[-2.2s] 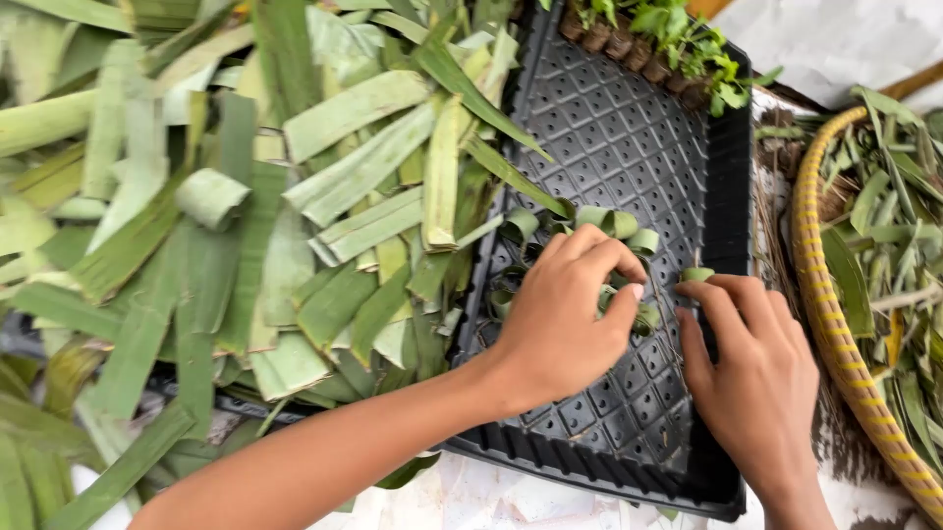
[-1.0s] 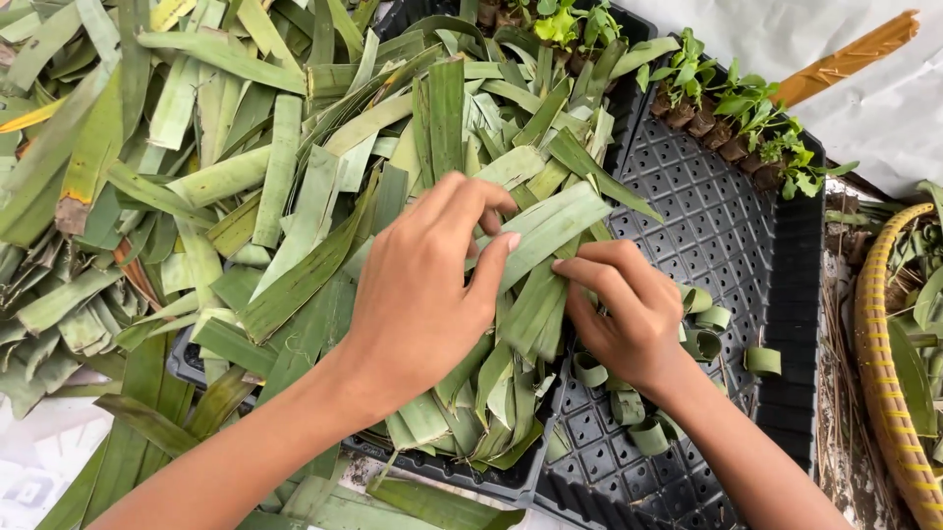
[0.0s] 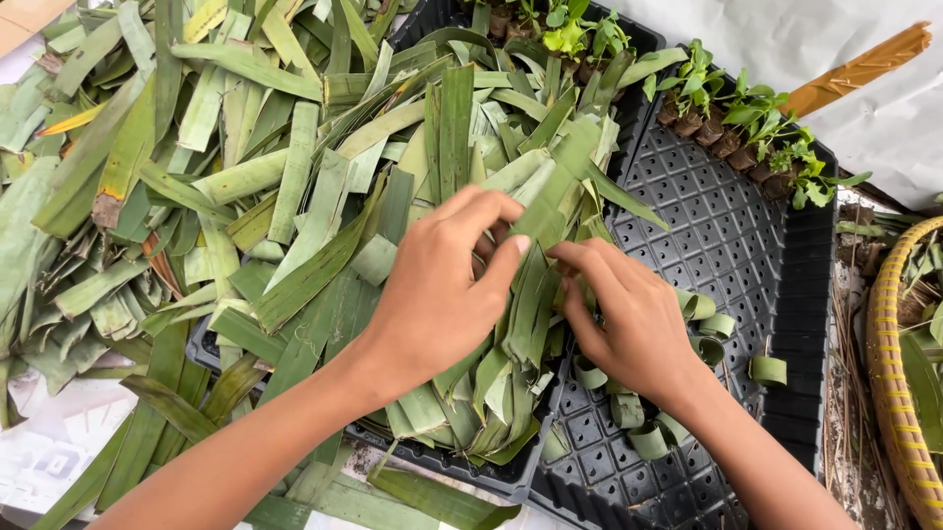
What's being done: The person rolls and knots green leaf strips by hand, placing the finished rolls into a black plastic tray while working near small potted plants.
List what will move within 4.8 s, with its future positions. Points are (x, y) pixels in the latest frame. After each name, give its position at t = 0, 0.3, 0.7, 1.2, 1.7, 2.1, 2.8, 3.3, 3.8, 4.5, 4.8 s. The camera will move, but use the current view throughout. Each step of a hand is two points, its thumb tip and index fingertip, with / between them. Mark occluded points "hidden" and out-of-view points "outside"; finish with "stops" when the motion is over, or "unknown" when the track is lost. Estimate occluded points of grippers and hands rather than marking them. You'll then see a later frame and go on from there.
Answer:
green leaf strip: (548, 213) (634, 274) (714, 398) (744, 393) (734, 386) (738, 377) (743, 375) (762, 376) (766, 366) (768, 372) (750, 363)
left hand: (518, 237)/(527, 228) (606, 308)/(600, 309) (727, 395)/(713, 389) (740, 387)/(749, 387) (715, 363)/(749, 355) (736, 363)/(760, 340) (736, 377)/(774, 363) (764, 382)/(766, 364) (771, 389)/(777, 376) (770, 397)/(774, 388) (749, 378)/(745, 372)
right hand: (577, 280)/(556, 257) (685, 293)/(669, 259) (809, 384)/(803, 382) (822, 402)/(792, 398) (781, 395)/(781, 381) (757, 407)/(769, 385) (763, 395)/(777, 400) (768, 391)/(769, 386) (772, 392)/(766, 376) (777, 393)/(773, 388) (751, 380)/(748, 385)

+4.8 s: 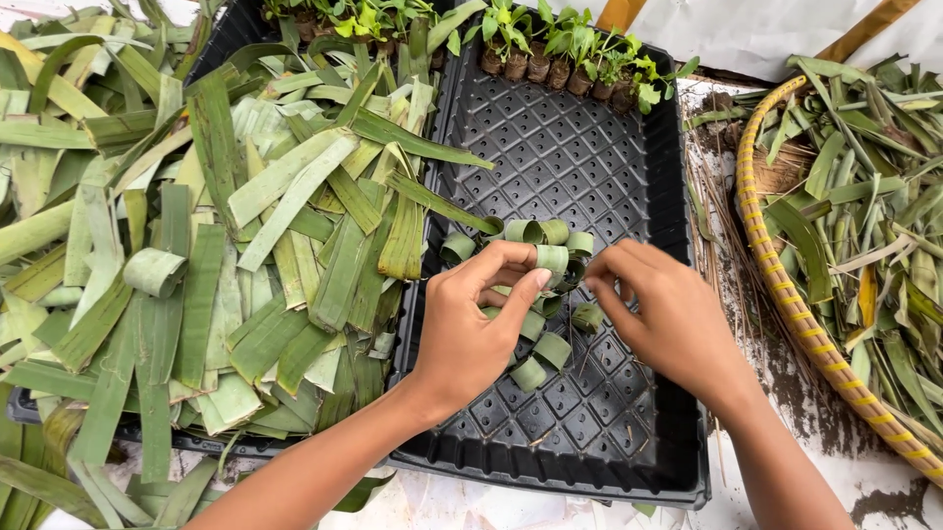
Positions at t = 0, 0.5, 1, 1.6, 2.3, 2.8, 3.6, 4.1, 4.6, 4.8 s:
left hand: (542, 275)/(545, 272) (548, 276)/(549, 277) (545, 277)/(549, 280) (545, 279)/(544, 280) (541, 275)/(541, 280) (539, 278)/(540, 284) (547, 285)/(542, 279) (550, 293)/(545, 290) stops
right hand: (592, 283)/(595, 288) (576, 322)/(602, 313) (590, 295)/(586, 272) (592, 298)/(598, 293) (590, 301)/(591, 296) (580, 295)/(566, 303) (576, 286)/(576, 311) (581, 291)/(580, 313) stops

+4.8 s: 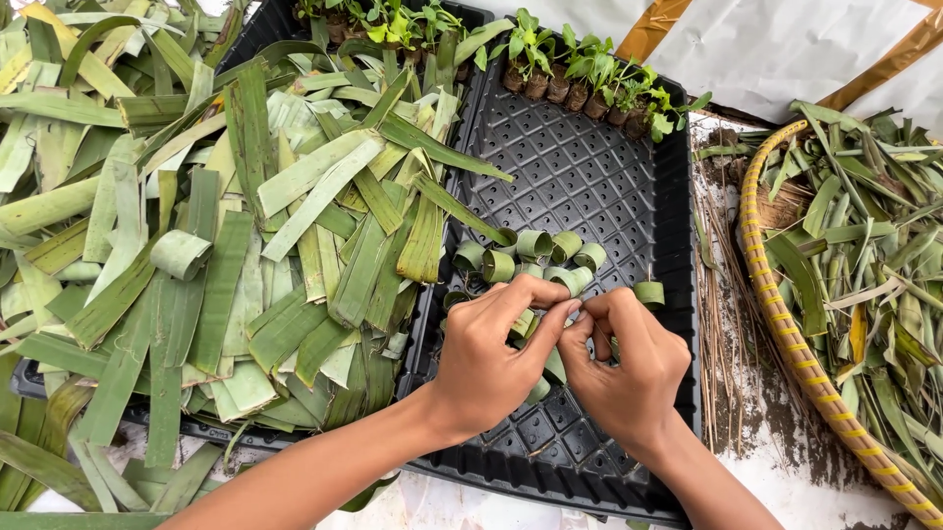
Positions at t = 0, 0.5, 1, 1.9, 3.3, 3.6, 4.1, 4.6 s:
green leaf strip: (572, 281) (562, 251) (555, 271) (555, 269) (556, 268) (554, 266) (554, 264) (548, 254)
left hand: (570, 307)/(565, 303) (539, 261)/(558, 252) (543, 268)/(563, 264) (532, 275)/(558, 267) (544, 279)/(563, 278) (541, 277)/(562, 274) (557, 281)/(560, 279) (540, 266)/(549, 244)
right hand: (593, 309)/(589, 329) (585, 277)/(575, 284) (571, 282)/(564, 295) (570, 283)/(562, 298) (570, 286)/(556, 299) (572, 287)/(557, 299) (570, 288)/(565, 299) (591, 279)/(580, 294)

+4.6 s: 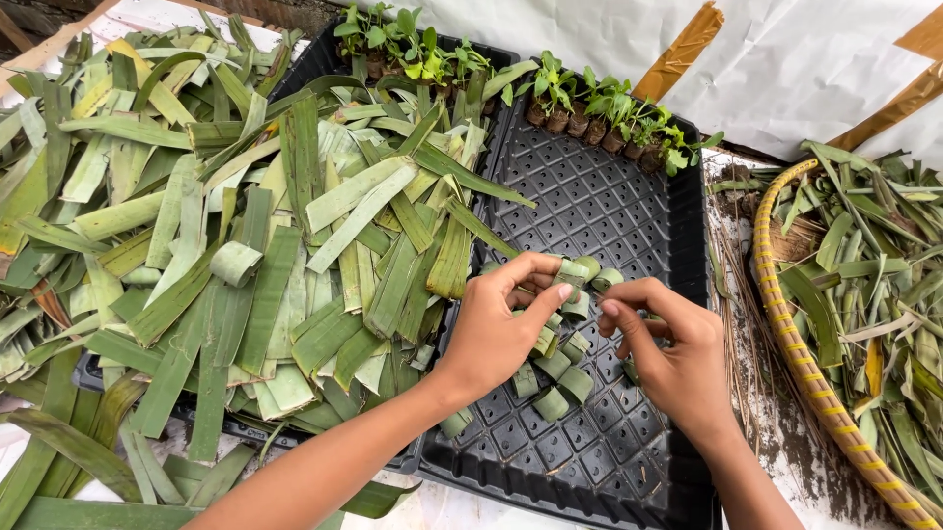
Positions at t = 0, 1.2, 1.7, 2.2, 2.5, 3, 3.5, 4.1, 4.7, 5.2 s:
dark green leaf strip: (392, 289) hidden hidden (460, 276) (536, 305) (599, 356) (591, 342) (590, 321) (606, 318) (621, 319)
left hand: (563, 286)/(571, 266) (405, 297)/(376, 274) (391, 306)/(385, 270) (414, 307)/(415, 301) (500, 344)/(516, 315) (609, 369)/(611, 356) (593, 344)/(596, 344) (581, 313)/(590, 306) (590, 325)/(592, 319) (600, 333)/(598, 311)
right hand: (611, 300)/(600, 314) (482, 348)/(484, 370) (452, 320)/(448, 325) (515, 268)/(510, 238) (583, 275)/(586, 266) (635, 327)/(628, 329) (623, 346)/(629, 321) (597, 345)/(596, 321) (615, 332)/(628, 311) (627, 330)/(633, 340)

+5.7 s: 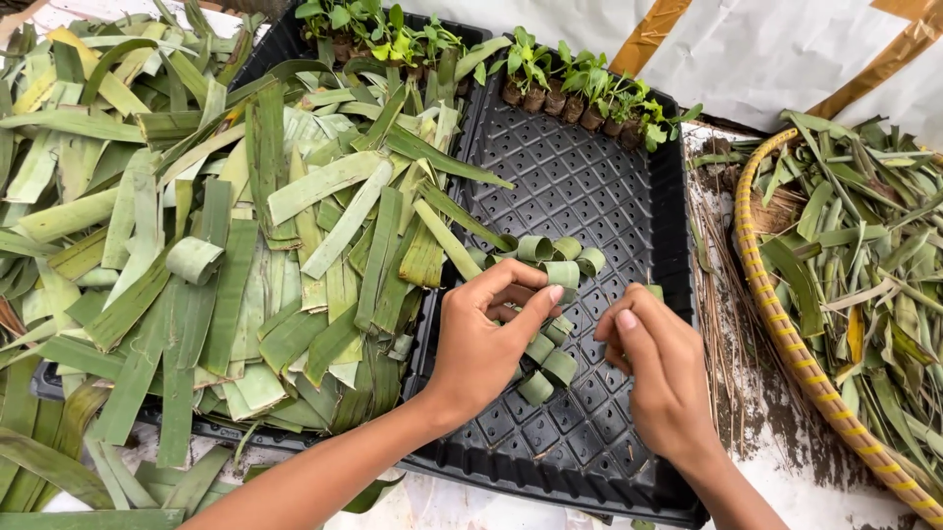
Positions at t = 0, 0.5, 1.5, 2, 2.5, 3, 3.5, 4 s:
dark green leaf strip: (561, 275) (561, 278) (576, 300) (590, 320) (578, 296) stops
left hand: (560, 292)/(557, 300) (557, 292)/(554, 298) (580, 329)/(576, 326) (588, 343)/(584, 353) (564, 302)/(573, 291) (567, 308)/(568, 316) (566, 306)/(574, 313) (570, 318)/(579, 313)
right hand: (627, 311)/(604, 348) (606, 325)/(594, 281) (597, 328)/(598, 330) (607, 341)/(607, 338) (597, 318)/(593, 320) (590, 322)/(595, 334) (587, 320)/(589, 328) (598, 314)/(595, 325)

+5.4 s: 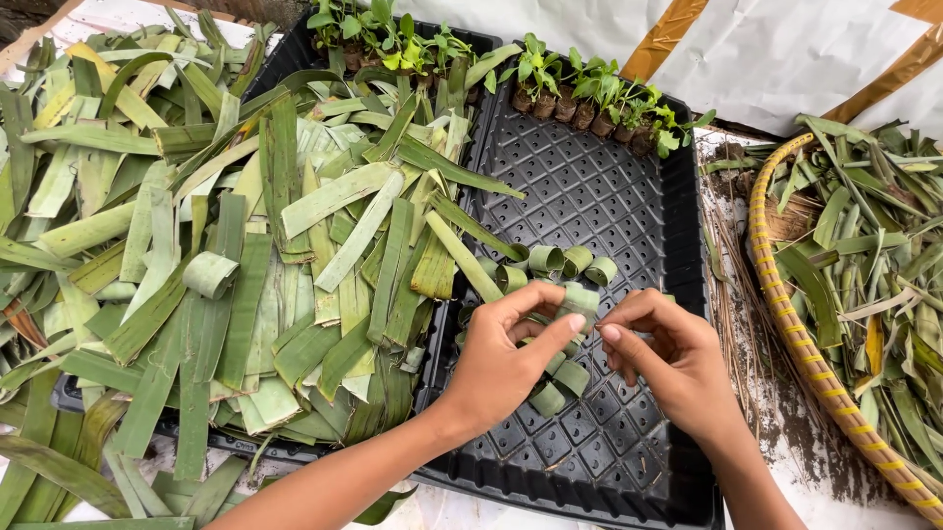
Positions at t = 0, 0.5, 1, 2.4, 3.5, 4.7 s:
dark green leaf strip: (579, 305) (585, 312) (587, 314) (561, 355) hidden hidden
yellow-green leaf strip: hidden hidden hidden hidden (382, 210) (582, 357)
left hand: (580, 320)/(586, 317) (577, 324)/(582, 315) (581, 325)/(586, 330) (550, 354)/(554, 334) (385, 278)/(388, 251) (570, 353)/(577, 339)
right hand: (607, 333)/(605, 334) (602, 330)/(600, 340) (600, 329)/(604, 342) (555, 379)/(547, 349) (511, 306)/(498, 292) (616, 312)/(595, 323)

